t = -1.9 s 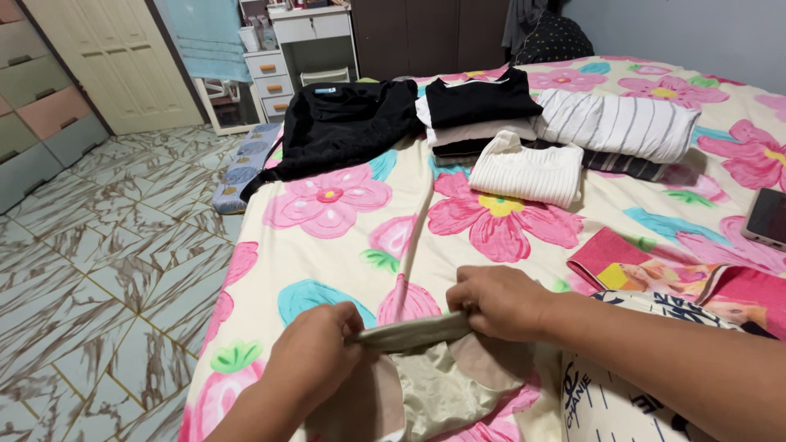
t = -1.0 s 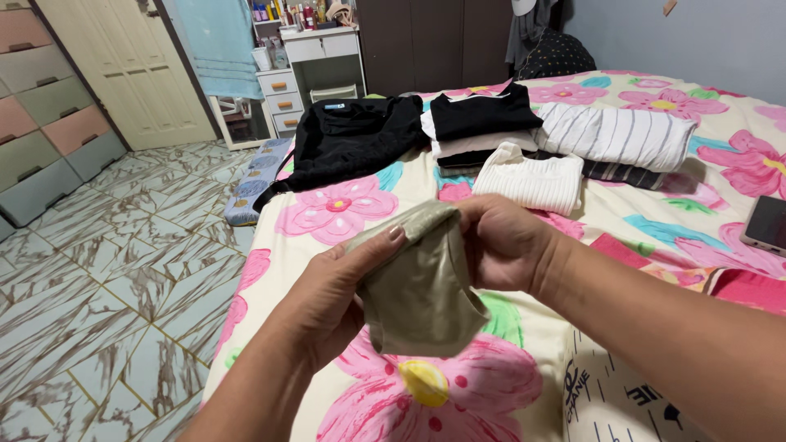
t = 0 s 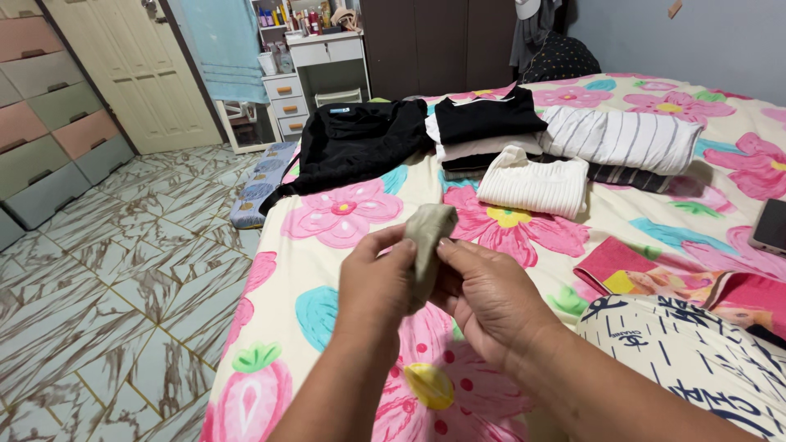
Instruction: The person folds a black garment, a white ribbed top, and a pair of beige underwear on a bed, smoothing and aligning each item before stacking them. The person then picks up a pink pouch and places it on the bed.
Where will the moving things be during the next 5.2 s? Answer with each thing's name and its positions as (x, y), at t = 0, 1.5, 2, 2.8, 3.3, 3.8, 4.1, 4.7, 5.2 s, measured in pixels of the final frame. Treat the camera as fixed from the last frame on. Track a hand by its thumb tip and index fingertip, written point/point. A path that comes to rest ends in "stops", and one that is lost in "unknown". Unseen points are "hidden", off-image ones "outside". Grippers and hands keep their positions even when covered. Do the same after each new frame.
olive-beige underwear: (426, 249) (441, 263) (433, 284) (418, 261) (430, 277) (446, 265) (433, 270) (422, 267) (431, 274)
left hand: (415, 237)/(415, 228) (399, 246)/(413, 266) (369, 242)/(403, 263) (375, 247)/(386, 249) (385, 250)/(394, 229) (409, 267)/(398, 238) (401, 279)/(411, 296) (381, 231)/(397, 239) (380, 278)/(386, 284)
right hand: (445, 242)/(426, 244) (466, 255)/(458, 248) (475, 249)/(450, 255) (452, 250)/(441, 249) (481, 241)/(465, 251) (481, 208)/(448, 218) (450, 227)/(442, 221) (456, 244)/(445, 252) (464, 226)/(449, 235)

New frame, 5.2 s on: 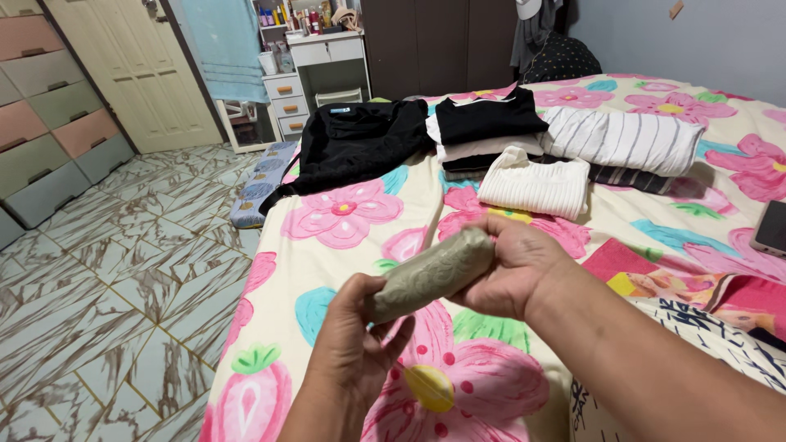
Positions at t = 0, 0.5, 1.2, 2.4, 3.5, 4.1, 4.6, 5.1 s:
olive-beige underwear: (430, 274) (434, 275) (415, 259) (458, 196) stops
pink Barbie-print towel: (690, 287) (690, 287) (690, 287) hidden (415, 219) (402, 274) (395, 234) (388, 237)
left hand: (378, 278)/(384, 284) (383, 260)/(388, 264) (420, 272)/(417, 266) (459, 236)/(446, 225) (381, 210)/(392, 215) (447, 256)/(412, 254) (412, 187)/(426, 184) (252, 161)/(264, 174)
right hand: (462, 226)/(447, 235) (460, 217)/(451, 224) (425, 249)/(419, 265) (475, 215)/(472, 217) (413, 195)/(408, 205) (414, 216)/(409, 234) (410, 175)/(399, 168) (586, 123)/(573, 99)

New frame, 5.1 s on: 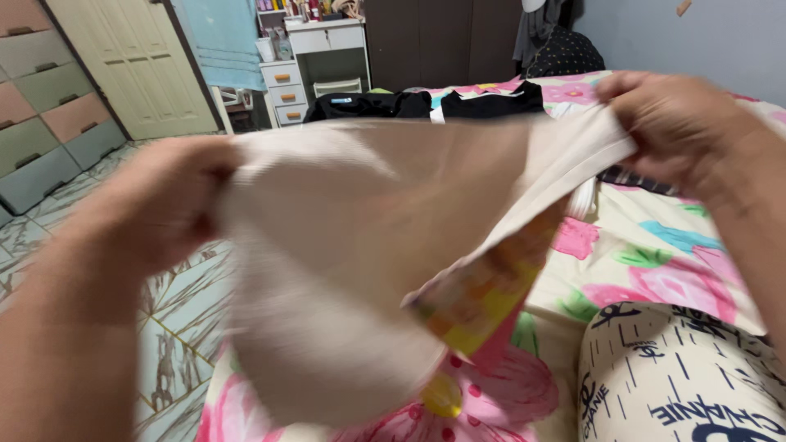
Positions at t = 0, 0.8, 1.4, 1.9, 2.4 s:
pink Barbie-print towel: (399, 258) (417, 316) (413, 258) (464, 236) (435, 299)
left hand: (247, 159)/(260, 173) (401, 388)/(387, 357) (261, 273)/(271, 255) (216, 163)/(245, 171) (317, 271)/(295, 255)
right hand: (601, 126)/(589, 99) (530, 315)/(536, 310) (554, 265)/(546, 242) (638, 97)/(616, 105) (537, 221)/(528, 209)

